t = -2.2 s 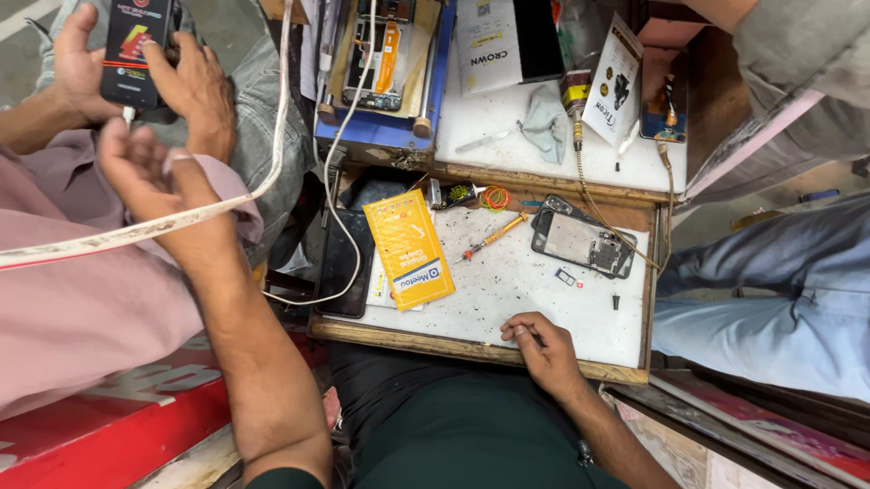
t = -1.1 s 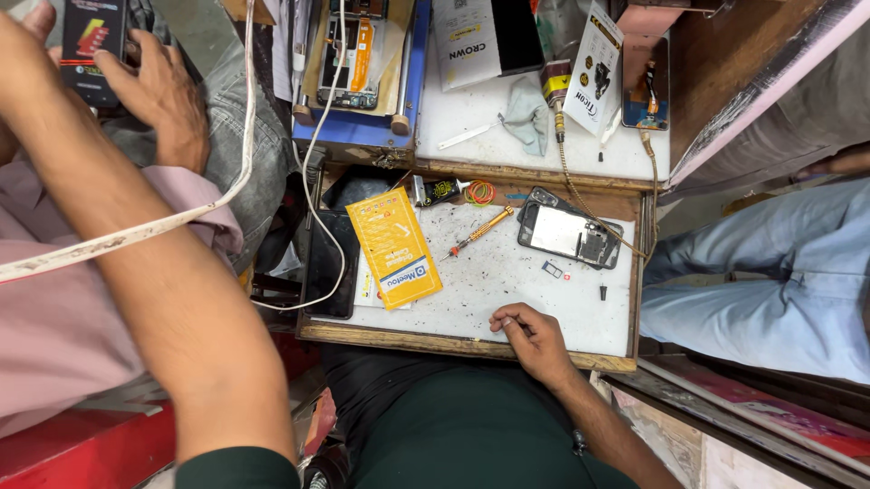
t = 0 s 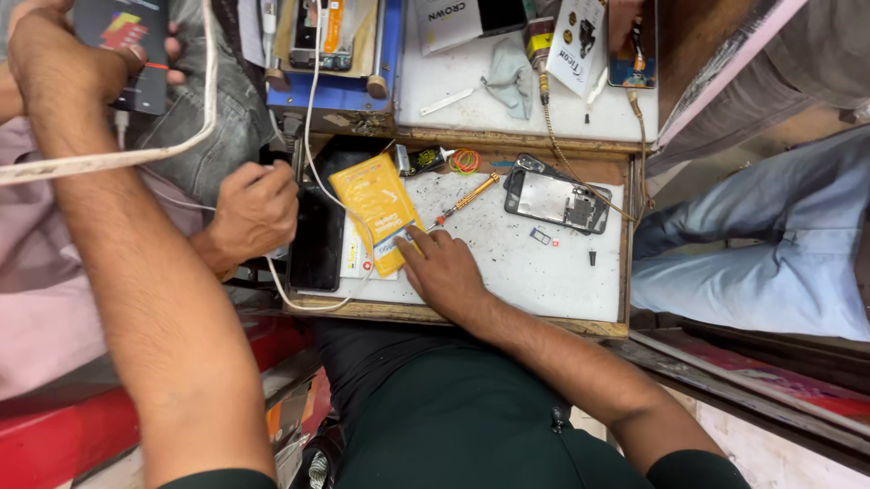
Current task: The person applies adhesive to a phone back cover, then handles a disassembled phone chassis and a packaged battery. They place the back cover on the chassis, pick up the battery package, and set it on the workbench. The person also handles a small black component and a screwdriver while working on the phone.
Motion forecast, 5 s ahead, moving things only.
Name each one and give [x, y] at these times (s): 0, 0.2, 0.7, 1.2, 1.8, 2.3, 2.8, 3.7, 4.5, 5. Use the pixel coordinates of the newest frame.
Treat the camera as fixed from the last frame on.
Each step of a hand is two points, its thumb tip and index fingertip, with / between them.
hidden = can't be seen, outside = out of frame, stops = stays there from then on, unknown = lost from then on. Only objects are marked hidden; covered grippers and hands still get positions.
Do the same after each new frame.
open-backed phone with red band and charging cable: [125, 48] [121, 65] [228, 234] [214, 339] [447, 269] [465, 278] [458, 278] [447, 265] [220, 195] [175, 158]
yellow Meetoo package: [378, 212] [379, 212] [398, 257] [462, 287] [472, 304] [456, 255] stops
left hand: [157, 31]/outside [127, 51]/[92, 12] [205, 266]/[187, 264] [178, 373]/[160, 353] [432, 287]/[436, 281] [436, 313]/[435, 275] [390, 288]/[392, 273] [414, 276]/[406, 263] [219, 242]/[198, 234] [158, 195]/[149, 175]
right hand: [409, 269]/[399, 239] [417, 266]/[406, 241] [458, 290]/[441, 268] [518, 292]/[499, 278] [534, 279]/[511, 259] [485, 326]/[483, 281] [492, 314]/[483, 269] [485, 298]/[482, 279] [498, 277]/[494, 254] [588, 235]/[589, 221]

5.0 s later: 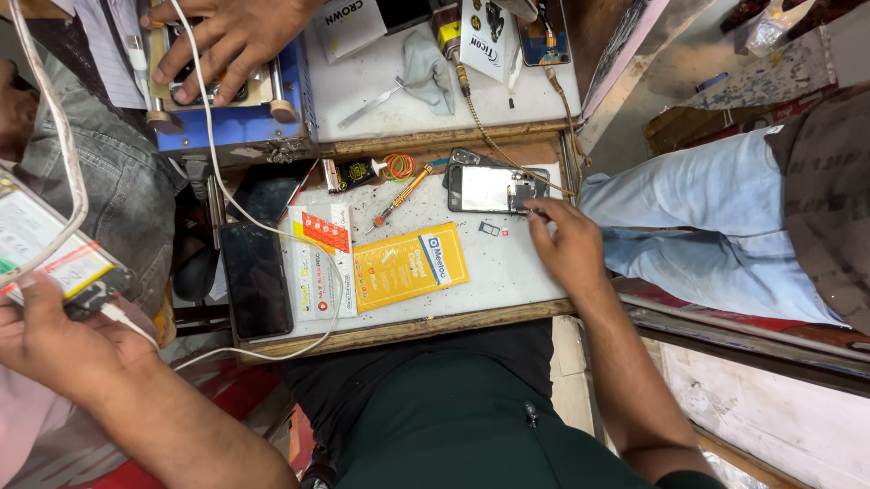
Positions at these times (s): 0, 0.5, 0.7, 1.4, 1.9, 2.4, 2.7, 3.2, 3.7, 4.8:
open-backed phone with red band and charging cable: [43, 247] outside outside outside outside outside outside hidden hidden hidden
black phone with Meetoo screen film and rubber bands: hidden hidden hidden hidden hidden hidden outside outside outside [682, 114]
left hand: [46, 278]/[28, 258] outside outside [328, 292]/[318, 273] [377, 371]/[363, 377] [306, 381]/[312, 403] [295, 382]/[294, 390] [409, 367]/[414, 329] [702, 220]/[680, 125] [608, 135]/[617, 131]
right hand: [533, 217]/[532, 203] [499, 208]/[502, 172] [503, 218]/[505, 190] [455, 276]/[448, 273] [147, 105]/[161, 58] [153, 163]/[166, 79] [423, 204]/[418, 129] [698, 301]/[758, 284] [573, 406]/[590, 389] [552, 421]/[550, 413]

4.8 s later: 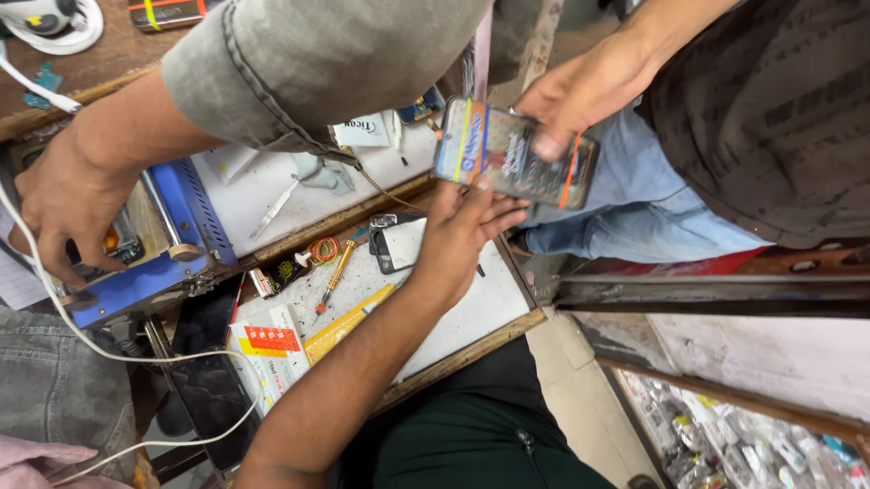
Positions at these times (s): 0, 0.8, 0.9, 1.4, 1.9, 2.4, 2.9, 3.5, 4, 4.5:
black phone with Meetoo screen film and rubber bands: [517, 155] [321, 278] [327, 278] [344, 275] [334, 281] [334, 293] [347, 312] [381, 334] [374, 294] [366, 309]
left hand: [483, 174]/[495, 163] [273, 265]/[309, 256] [277, 263]/[318, 257] [301, 263]/[333, 258] [307, 269]/[325, 247] [328, 275]/[332, 248] [326, 274]/[331, 250] [395, 251]/[376, 280] [333, 278]/[316, 240] [327, 278]/[319, 255]
right hand: [561, 432]/[558, 423] [396, 327]/[368, 267] [384, 329]/[356, 271] [379, 291]/[364, 273] [386, 264]/[358, 276] [390, 272]/[350, 282] [406, 285]/[355, 302] [415, 290]/[373, 332] [429, 245]/[370, 283] [416, 257]/[362, 296]

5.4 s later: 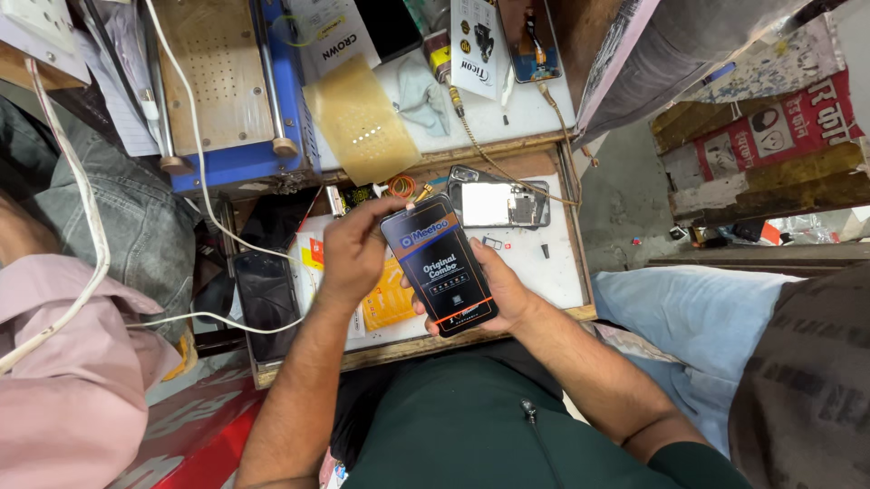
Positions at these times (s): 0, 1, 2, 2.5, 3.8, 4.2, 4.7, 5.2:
black phone with Meetoo screen film and rubber bands: [439, 265] [481, 244] [444, 306] [458, 214] [438, 253] [433, 254] [433, 241] [416, 253]
left hand: [381, 223]/[398, 198] [365, 107]/[351, 74] [454, 276]/[459, 260] [454, 249]/[448, 232] [431, 226]/[431, 208] [403, 248]/[453, 230] [442, 256]/[436, 224] [370, 232]/[441, 230]
right hand: [476, 233]/[411, 254] [514, 232]/[460, 230] [527, 219]/[490, 213] [536, 195]/[510, 174] [478, 202]/[465, 184] [463, 209]/[453, 186] [455, 212]/[442, 187] [467, 217]/[457, 181]

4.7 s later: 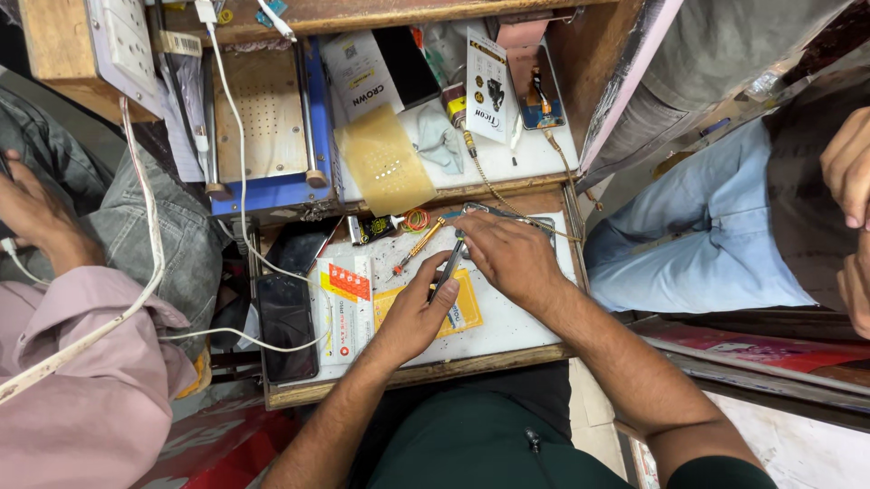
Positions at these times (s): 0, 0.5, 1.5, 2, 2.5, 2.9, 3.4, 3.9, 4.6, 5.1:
black phone with Meetoo screen film and rubber bands: [446, 270] [431, 280] [429, 286] [424, 256] [428, 260] [440, 270] [440, 269] [448, 233] [512, 219] [528, 205]
left hand: [454, 284]/[449, 256] [389, 259]/[454, 260] [389, 258]/[454, 265] [377, 247]/[447, 243] [382, 251]/[446, 243] [395, 256]/[460, 255] [396, 261]/[467, 267] [424, 248]/[449, 208] [526, 254]/[503, 178] [558, 250]/[533, 175]
right hand: [468, 243]/[456, 219] [479, 249]/[471, 215] [460, 284]/[459, 214] [476, 304]/[465, 277] [454, 359]/[441, 331] [499, 241]/[505, 198] [460, 320]/[474, 252] [519, 271]/[489, 254] [465, 315]/[455, 313] [460, 308]/[447, 306]

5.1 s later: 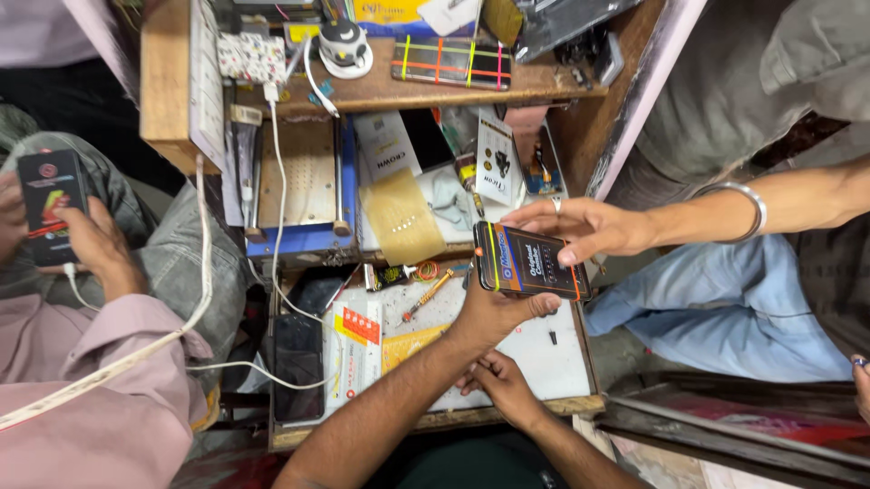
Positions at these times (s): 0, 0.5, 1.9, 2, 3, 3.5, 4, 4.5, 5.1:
black phone with Meetoo screen film and rubber bands: [530, 261] [536, 263] [534, 270] [531, 270] [524, 273] [515, 272] [456, 291] [454, 332] [433, 360]
left hand: [557, 303]/[534, 235] [562, 301]/[542, 241] [557, 308]/[537, 245] [554, 306]/[534, 247] [545, 310]/[525, 249] [531, 306]/[503, 245] [413, 279]/[484, 262] [442, 327]/[471, 298] [434, 363]/[448, 330]
right hand: [465, 359]/[453, 357] [466, 357]/[454, 359] [467, 354]/[455, 359] [468, 354]/[455, 357] [469, 358]/[454, 359] [470, 361]/[455, 361] [490, 359]/[478, 359] [479, 299]/[485, 281] [479, 316]/[480, 310]

